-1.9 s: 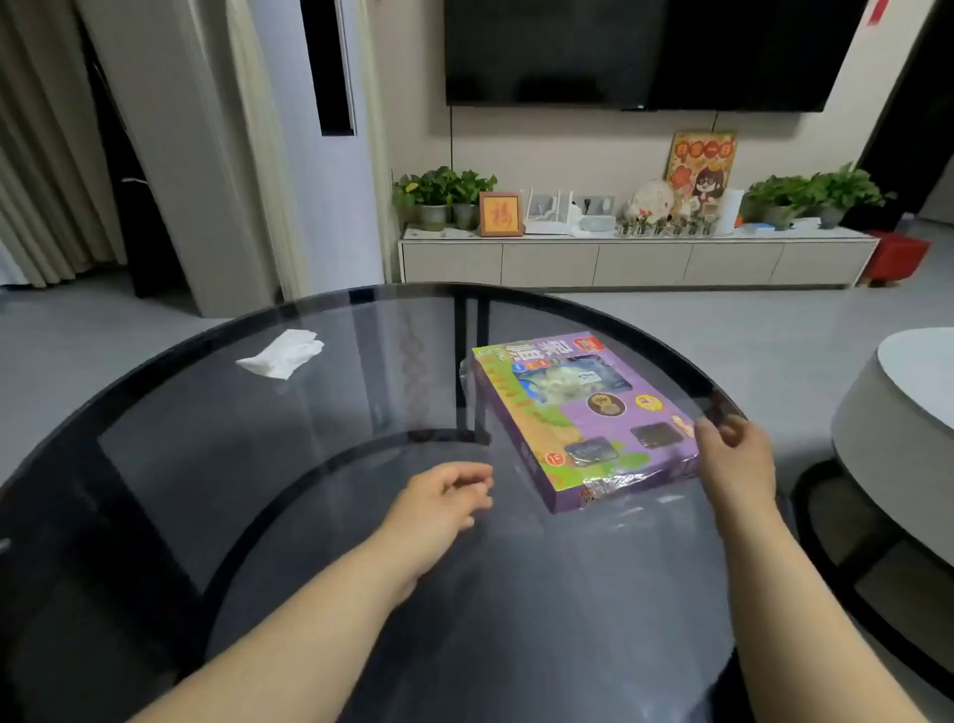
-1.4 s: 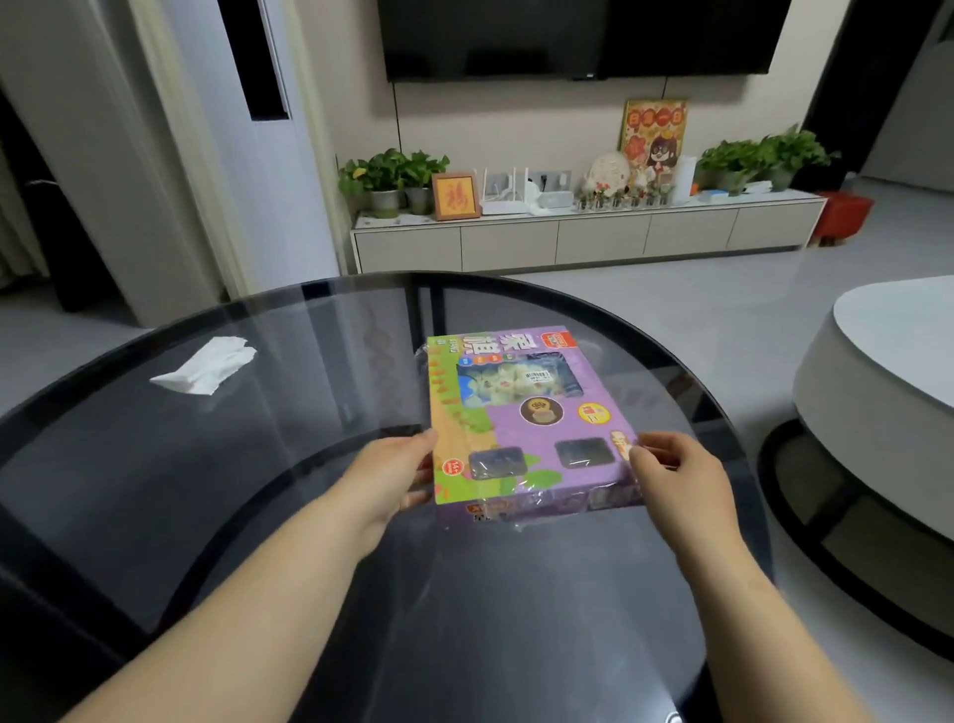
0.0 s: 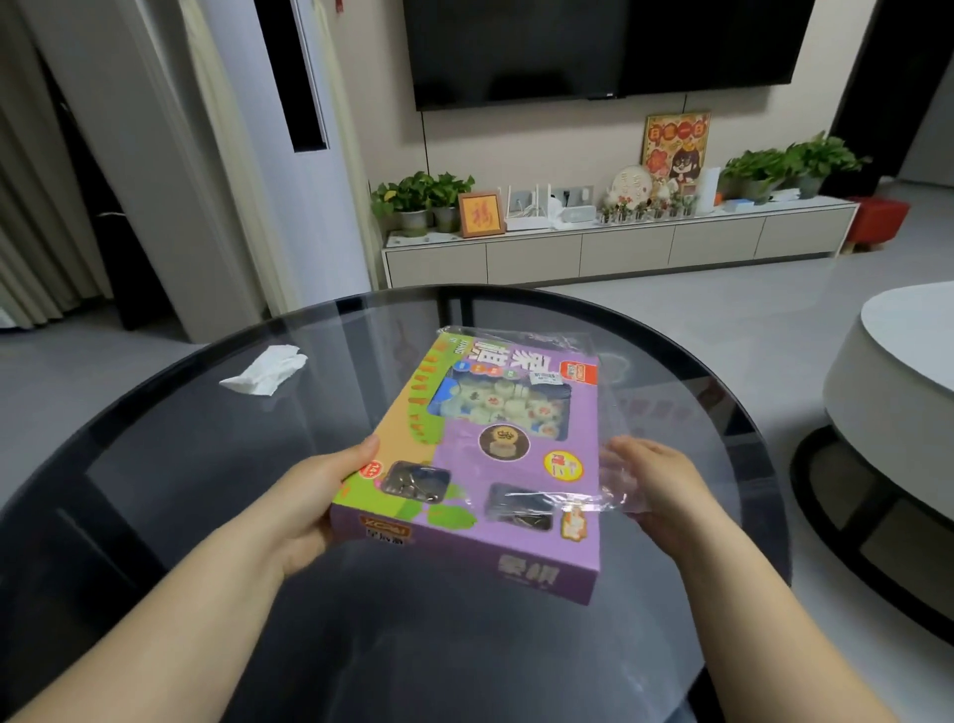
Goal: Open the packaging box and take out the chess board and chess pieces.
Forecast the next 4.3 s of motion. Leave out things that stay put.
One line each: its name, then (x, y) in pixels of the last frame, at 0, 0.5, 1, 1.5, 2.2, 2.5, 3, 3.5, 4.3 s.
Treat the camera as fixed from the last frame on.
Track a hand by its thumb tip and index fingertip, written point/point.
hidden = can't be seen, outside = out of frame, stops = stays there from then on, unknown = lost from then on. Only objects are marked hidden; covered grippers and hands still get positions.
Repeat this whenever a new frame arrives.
purple chess packaging box: (480, 455) (366, 479) (277, 513) (314, 497) (305, 503) (303, 492) (277, 485) (273, 505) (289, 532)
clear plastic wrapper: (540, 422) (549, 414) (499, 407) stops
blue case of chess pieces: (501, 404) (379, 432) (273, 464) (296, 453) (277, 466) (268, 461) (241, 462) (234, 476) (255, 497)
metal ring puzzle: (522, 514) (410, 535) (341, 545) hidden hidden hidden hidden hidden hidden
metal ring puzzle: (414, 484) (298, 534) (220, 576) (272, 556) (312, 555) hidden hidden hidden hidden
left hand: (384, 437)/(407, 461) (259, 498)/(286, 519) (176, 552)/(198, 563) (233, 548)/(246, 551) (306, 671)/(241, 540) (285, 582)/(292, 524) (254, 569)/(241, 511) (272, 619)/(258, 536) (275, 666)/(286, 588)
right hand: (605, 445)/(594, 453) (637, 412)/(656, 397) (512, 494)/(508, 455) (502, 431)/(508, 399) (414, 526)/(450, 494) (421, 530)/(467, 448) (368, 505)/(344, 474) (358, 532)/(339, 509) (374, 595)/(360, 566)

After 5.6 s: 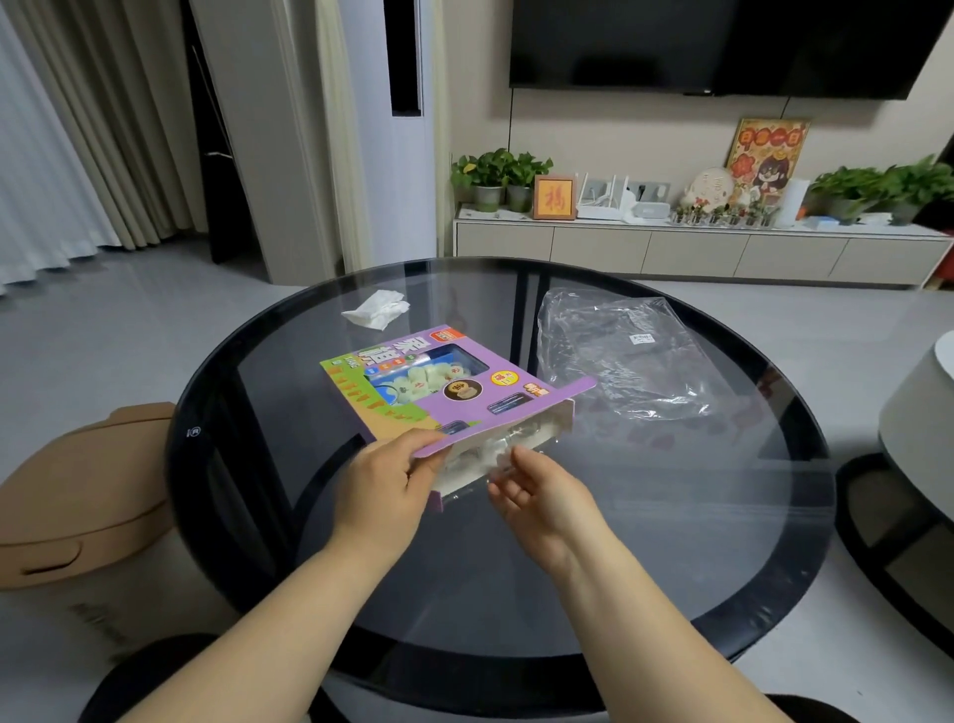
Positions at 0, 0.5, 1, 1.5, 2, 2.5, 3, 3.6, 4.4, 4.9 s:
purple chess packaging box: (447, 400) (444, 401) (421, 416) (417, 412) (407, 414) (381, 413) (288, 429) (229, 413) (536, 307) (544, 320)
clear plastic packaging tray: (499, 455) (532, 488) (566, 473) (611, 470) (608, 462) (637, 472) (640, 472) (637, 466) (601, 480) (576, 484)
blue case of chess pieces: (426, 377) (509, 457) (460, 411) (564, 450) (582, 450) (600, 456) (608, 458) (604, 455) (584, 472) (552, 479)
metal ring puzzle: hidden (587, 458) (592, 435) (669, 439) (682, 437) (710, 440) (694, 439) (676, 428) (685, 400) (660, 394)
metal ring puzzle: hidden (537, 507) (574, 490) (671, 498) (694, 496) (736, 500) (732, 503) (715, 491) (720, 485) (693, 477)
left hand: (451, 436)/(445, 421) (471, 455)/(478, 442) (490, 513)/(489, 466) (483, 501)/(466, 469) (461, 497)/(453, 462) (434, 445)/(415, 449) (309, 469)/(188, 427) (163, 453)/(124, 442) (491, 317)/(484, 315) (505, 318)/(469, 301)
right hand: (505, 448)/(505, 451) (566, 461)/(566, 470) (591, 470)/(593, 443) (673, 466)/(684, 422) (718, 477)/(701, 417) (545, 454)/(545, 406) (541, 467)/(529, 435) (540, 460)/(530, 433) (667, 415)/(661, 386) (650, 402)/(637, 380)

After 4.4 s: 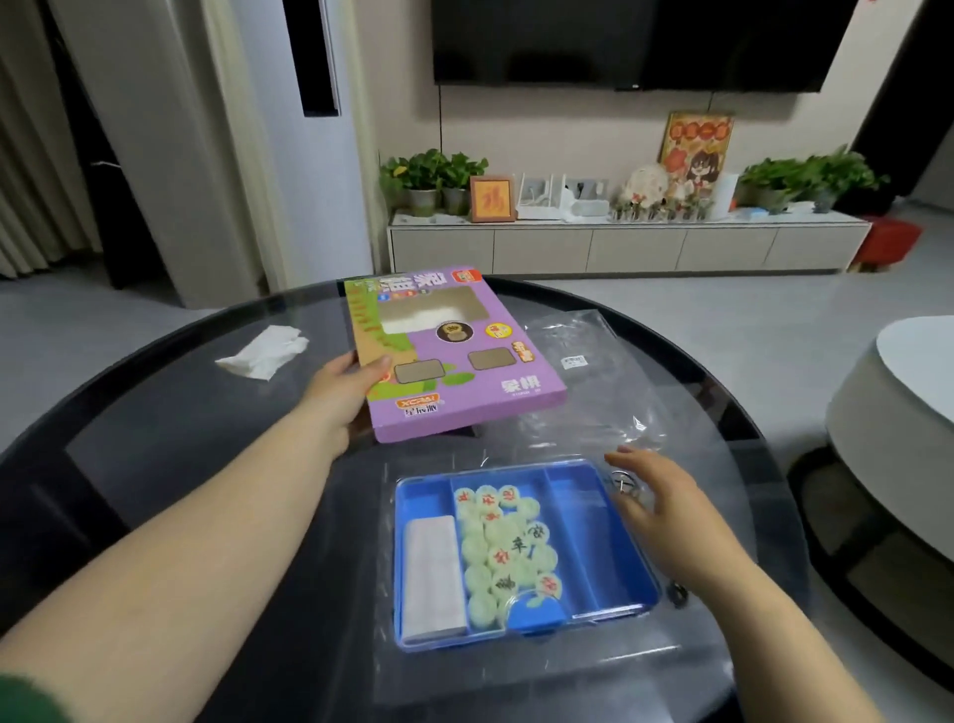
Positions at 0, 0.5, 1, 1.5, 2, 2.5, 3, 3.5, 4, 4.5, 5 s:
purple chess packaging box: (447, 346) (465, 354) stops
clear plastic packaging tray: (537, 564) (507, 570) (478, 557) (478, 557) (478, 557) (478, 557) (478, 557) (457, 536) (451, 536) (419, 562) (389, 643)
blue case of chess pieces: (517, 549) (480, 559) (455, 547) (455, 547) (455, 547) (455, 547) (448, 535) (439, 513) (438, 508) (422, 515) (427, 512)
metal ring puzzle: (625, 482) (595, 469) (541, 515) (541, 515) (541, 515) (541, 515) (541, 515) (507, 480) (515, 472) (504, 486) hidden
metal ring puzzle: (677, 593) (642, 583) (610, 573) (610, 573) (610, 573) (610, 573) (610, 573) (557, 543) (561, 539) (545, 547) hidden
left hand: (389, 365)/(385, 359) (416, 356)/(373, 337) (381, 496)/(391, 472) (334, 645)/(322, 559) outside/(314, 544) (365, 691)/(320, 539) (365, 678)/(317, 535) (341, 633)/(314, 523) (362, 598)/(366, 572) (334, 608)/(348, 592) (226, 473)/(217, 508)
right hand: (608, 481)/(599, 440) (588, 463)/(572, 431) (585, 469)/(571, 437) (525, 505)/(513, 470) (402, 541)/(391, 489) (413, 649)/(364, 520) (415, 609)/(373, 568) (425, 607)/(373, 575) (441, 642)/(404, 595) (414, 651)/(390, 562) (452, 587)/(406, 545)

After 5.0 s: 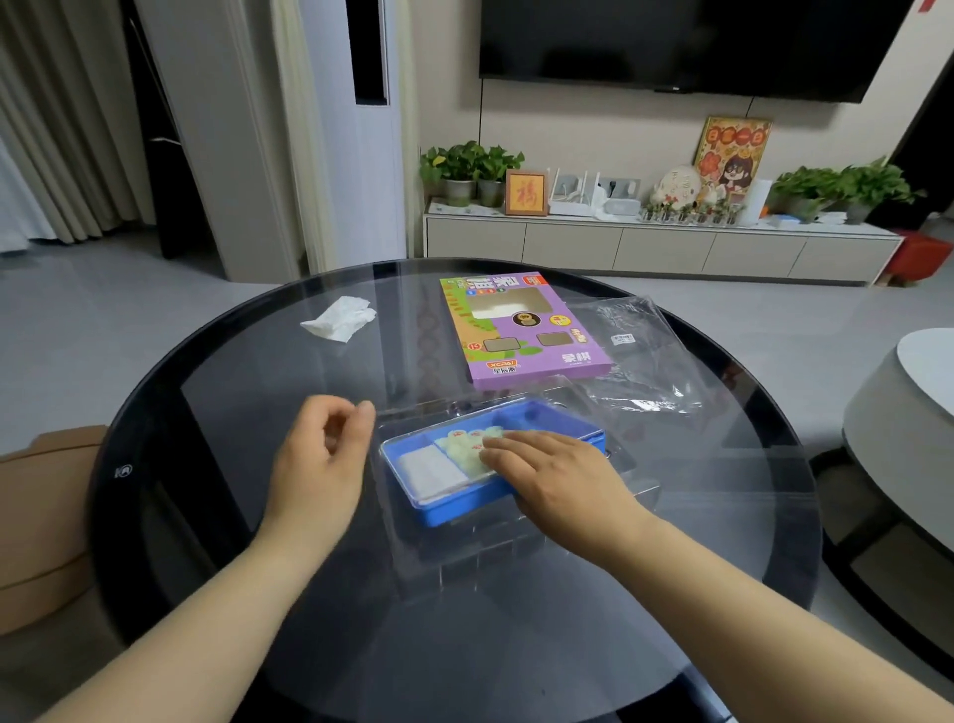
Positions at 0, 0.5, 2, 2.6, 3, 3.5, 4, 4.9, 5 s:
clear plastic packaging tray: (514, 484) (514, 484) (519, 467) (544, 463) stops
blue case of chess pieces: (492, 458) (465, 470) (271, 444) (199, 441) stops
white instruction leaflet: hidden hidden (492, 473) (492, 473) (511, 456) (490, 454) (461, 317) (366, 363) (366, 363)
metal ring puzzle: hidden hidden (591, 425) (625, 431) stops
left hand: (374, 393)/(368, 419) (406, 431)/(432, 437) (232, 451)/(203, 428) (338, 439)/(323, 410) (461, 476)/(444, 421) (454, 499)/(451, 422) (352, 445)/(336, 399) (253, 442)/(234, 462) (253, 448)/(239, 454)
right hand: (523, 507)/(491, 470) (523, 471)/(491, 459) (649, 475)/(649, 442) (667, 434)/(663, 405) (513, 455)/(549, 421) (512, 451)/(525, 442) (488, 324)/(485, 301) (397, 335)/(396, 316) (427, 335)/(422, 320)

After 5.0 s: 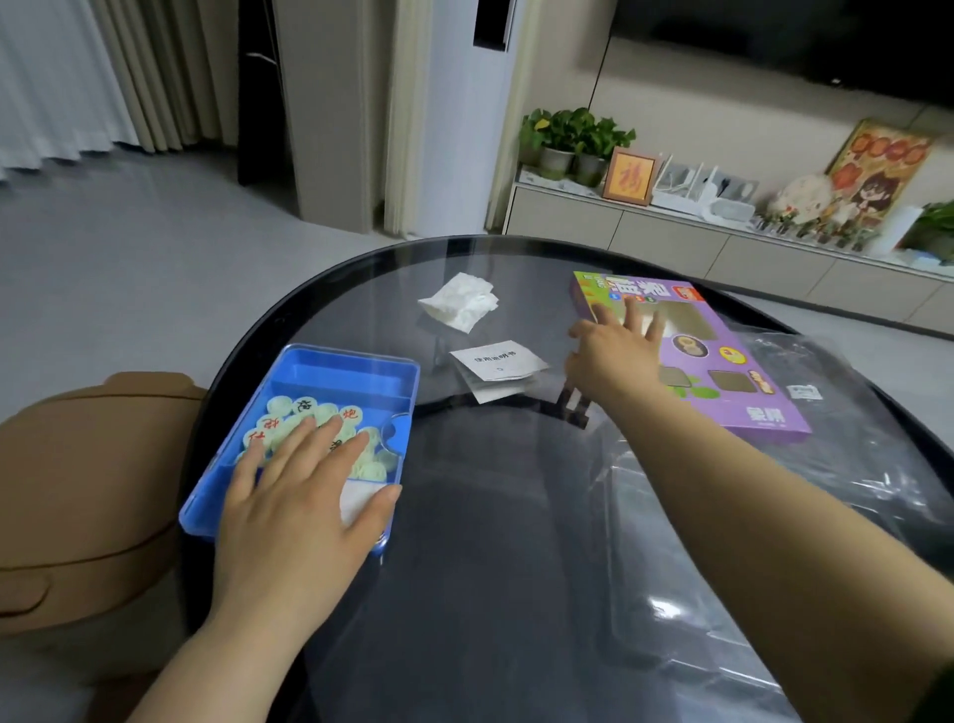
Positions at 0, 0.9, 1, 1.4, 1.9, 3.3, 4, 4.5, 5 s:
metal ring puzzle: (838, 533) (838, 533) (838, 533) (795, 516) (814, 528) (564, 363) stops
metal ring puzzle: (877, 634) (877, 634) (877, 634) (877, 634) (877, 634) hidden (789, 574) (759, 441) (587, 365)
left hand: (392, 480)/(357, 469) (611, 523)/(617, 463) (600, 532)/(609, 473) (578, 550)/(608, 503) (577, 548)/(610, 509) (531, 501)/(549, 471) (515, 497)/(536, 452) (517, 501)/(528, 435) (525, 501)/(527, 434)
right hand: (583, 349)/(571, 328) (741, 361)/(735, 324) (816, 436)/(797, 417) (813, 532)/(785, 497) (822, 515)/(793, 502) (565, 349)/(557, 345) (798, 567)/(751, 542) (766, 419)/(766, 430) (598, 362)/(596, 367)

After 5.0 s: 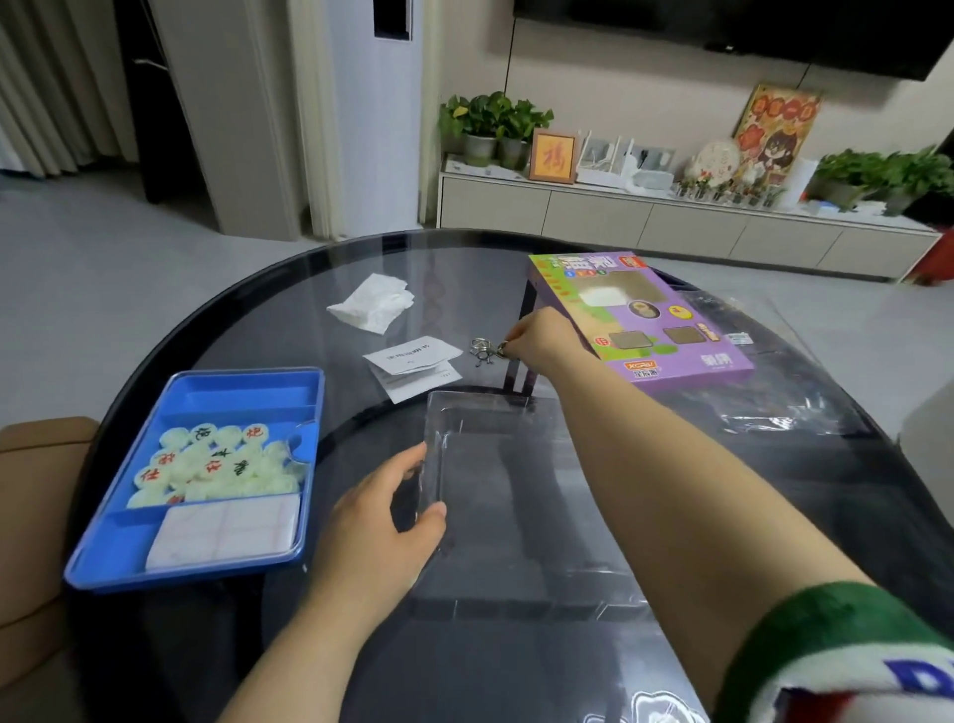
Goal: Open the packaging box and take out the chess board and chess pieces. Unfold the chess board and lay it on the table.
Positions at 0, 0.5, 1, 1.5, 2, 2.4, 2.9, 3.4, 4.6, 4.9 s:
clear plastic packaging tray: (544, 499) (544, 499) (578, 468) (684, 316) (657, 318) (648, 307) stops
blue case of chess pieces: (210, 471) (210, 471) (210, 471) (210, 471) (210, 471) (210, 471) (210, 471) (236, 462) (306, 538) (301, 536)
left hand: (434, 494)/(431, 429) (431, 491)/(403, 410) (444, 444)/(436, 385) (485, 447)/(473, 406) (497, 449)/(480, 405) (493, 445)/(481, 400) (296, 525)/(310, 500) (238, 526)/(126, 471) outside/(251, 540) outside/(244, 527)
right hand: (511, 346)/(511, 350) (570, 364)/(573, 343) (722, 434)/(703, 415) (786, 330)/(772, 332) (706, 315)/(718, 349) (597, 371)/(611, 322) (530, 369)/(523, 313) (292, 435)/(312, 408) (372, 502)/(386, 539) (395, 510)/(392, 552)

